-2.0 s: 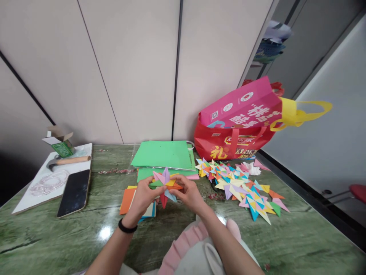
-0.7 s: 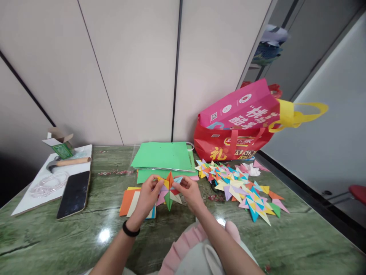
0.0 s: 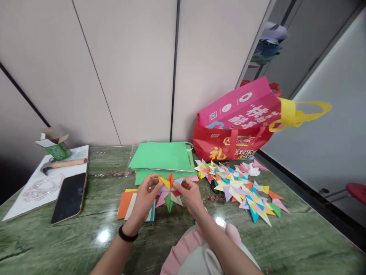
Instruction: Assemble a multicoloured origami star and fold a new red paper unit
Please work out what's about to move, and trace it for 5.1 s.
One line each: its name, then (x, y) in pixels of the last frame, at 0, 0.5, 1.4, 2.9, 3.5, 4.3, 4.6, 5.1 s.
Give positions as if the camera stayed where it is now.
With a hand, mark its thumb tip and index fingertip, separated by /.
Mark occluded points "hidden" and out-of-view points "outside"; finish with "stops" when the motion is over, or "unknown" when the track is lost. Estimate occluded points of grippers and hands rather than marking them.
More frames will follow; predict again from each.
left hand: (164, 182)/(162, 179) (165, 190)/(166, 186) (168, 192)/(166, 188) (164, 185)/(158, 179) (166, 186)/(162, 183) (162, 183)/(156, 182) (163, 183)/(158, 176) (170, 187)/(164, 185)
right hand: (174, 183)/(175, 183) (173, 186)/(174, 187) (172, 186)/(174, 188) (171, 188)/(171, 183) (173, 185)/(172, 181) (172, 187)/(176, 173) (171, 190)/(174, 178) (174, 184)/(174, 184)

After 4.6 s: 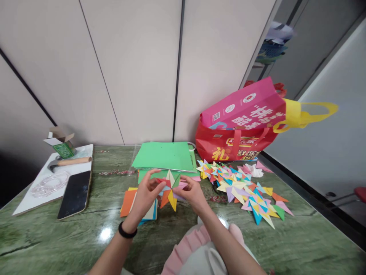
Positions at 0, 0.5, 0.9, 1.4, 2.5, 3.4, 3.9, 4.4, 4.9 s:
multicoloured origami star: (171, 189) (175, 187) (173, 186) (172, 188) (165, 187) (163, 188) stops
left hand: (166, 182)/(161, 175) (172, 186)/(167, 184) (170, 184)/(165, 183) (165, 181)/(163, 178) (164, 181)/(160, 177) stops
right hand: (173, 189)/(176, 177) (177, 183)/(176, 184) (175, 186)/(175, 182) (172, 193)/(174, 179) (172, 192)/(173, 178) (173, 189)/(172, 183) (172, 190)/(171, 186) stops

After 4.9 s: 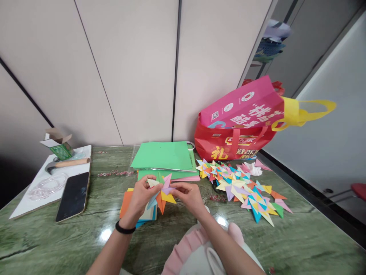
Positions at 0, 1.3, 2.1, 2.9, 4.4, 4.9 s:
multicoloured origami star: (161, 189) (158, 184) (163, 186) (169, 189) (175, 188) (179, 185)
left hand: (164, 185)/(157, 179) (160, 179)/(148, 174) (165, 184)/(159, 180) (165, 182)/(167, 187) (169, 186)/(163, 181) (179, 201)/(171, 184)
right hand: (170, 191)/(169, 187) (163, 203)/(165, 196) (170, 190)/(174, 181) (171, 189)/(173, 182) (175, 183)/(176, 184) (181, 178)/(181, 183)

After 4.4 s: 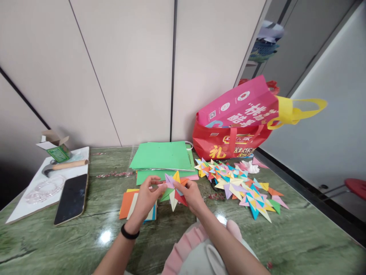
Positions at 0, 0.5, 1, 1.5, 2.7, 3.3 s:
multicoloured origami star: (174, 188) (178, 184) (177, 184) (179, 184) (165, 188) (165, 187)
left hand: (168, 186)/(162, 181) (178, 201)/(170, 184) (176, 196)/(173, 183) (170, 188)/(169, 185) (163, 182)/(162, 187) (166, 182)/(166, 185)
right hand: (175, 182)/(175, 184) (180, 177)/(180, 183) (180, 178)/(181, 184) (180, 177)/(180, 182) (171, 191)/(172, 179) (171, 187)/(173, 180)

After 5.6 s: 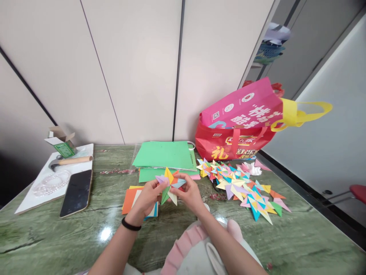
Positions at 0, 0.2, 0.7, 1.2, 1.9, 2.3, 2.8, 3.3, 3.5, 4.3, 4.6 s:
multicoloured origami star: (170, 186) (175, 181) (169, 178) (168, 183) (171, 184) (172, 186) (171, 186) (171, 185) (171, 183) (170, 187) (170, 187)
left hand: (169, 183)/(170, 184) (171, 185)/(172, 184) (169, 179)/(169, 179) (168, 182)/(165, 187) (168, 180)/(167, 185) (169, 183)/(166, 188) (168, 182)/(166, 188) (169, 184)/(164, 190) (167, 181)/(164, 185) (167, 184)/(162, 183) (167, 184)/(166, 170)
right hand: (172, 190)/(175, 177) (175, 183)/(181, 178) (178, 180)/(176, 181) (175, 183)/(179, 180) (172, 188)/(172, 185) (169, 195)/(172, 186) (173, 188)/(172, 181) (174, 185)/(174, 182) (172, 188)/(173, 182) (171, 191)/(176, 186) (171, 191)/(173, 186)

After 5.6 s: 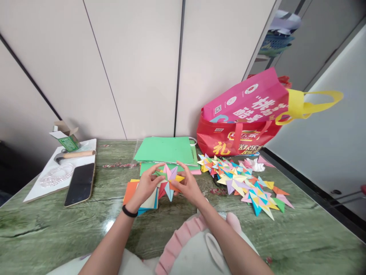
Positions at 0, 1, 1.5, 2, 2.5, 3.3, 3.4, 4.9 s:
multicoloured origami star: (168, 181) (152, 169) (153, 171) (154, 174) (162, 182) (169, 177) (172, 171) (167, 180)
left hand: (166, 176)/(167, 165) (149, 166)/(142, 164) unknown
right hand: (173, 182)/(176, 164) (140, 224)/(135, 211) (130, 242)/(134, 234) (177, 181)/(178, 180) (173, 180)/(175, 172) (175, 178)/(181, 166) (179, 175)/(184, 167) (169, 187)/(175, 166)

